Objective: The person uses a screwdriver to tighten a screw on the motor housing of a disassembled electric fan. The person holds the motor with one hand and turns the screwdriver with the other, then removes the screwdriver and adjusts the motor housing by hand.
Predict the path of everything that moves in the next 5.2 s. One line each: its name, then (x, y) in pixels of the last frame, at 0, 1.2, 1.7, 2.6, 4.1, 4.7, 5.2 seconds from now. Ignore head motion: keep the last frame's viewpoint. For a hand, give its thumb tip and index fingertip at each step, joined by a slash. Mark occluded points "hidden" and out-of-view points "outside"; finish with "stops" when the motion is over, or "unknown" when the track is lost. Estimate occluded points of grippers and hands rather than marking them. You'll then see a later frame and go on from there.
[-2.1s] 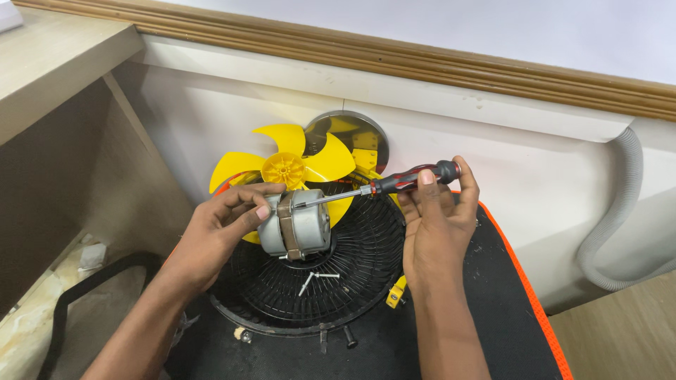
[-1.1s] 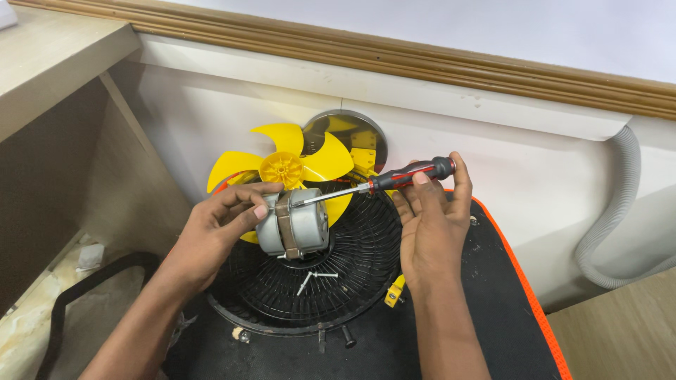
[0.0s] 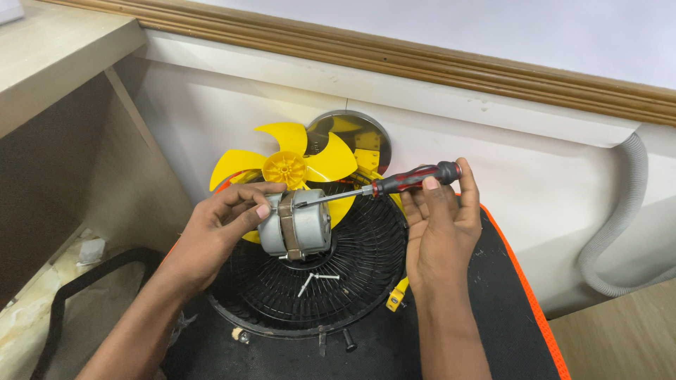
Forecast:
red and black screwdriver: (381, 187) (382, 186) (381, 184) (383, 187) (385, 192) (339, 248) (333, 259)
left hand: (264, 209)/(269, 213) (264, 209)/(268, 212) (264, 207)/(270, 209) (265, 208)/(271, 210) (264, 208)/(271, 211) (269, 208)/(272, 214) (267, 206)/(277, 200)
right hand: (429, 179)/(463, 157) (430, 178)/(460, 157) (428, 177)/(460, 156) (432, 177)/(458, 163) (440, 178)/(455, 166) (372, 196)/(378, 184) (349, 196)/(359, 176)

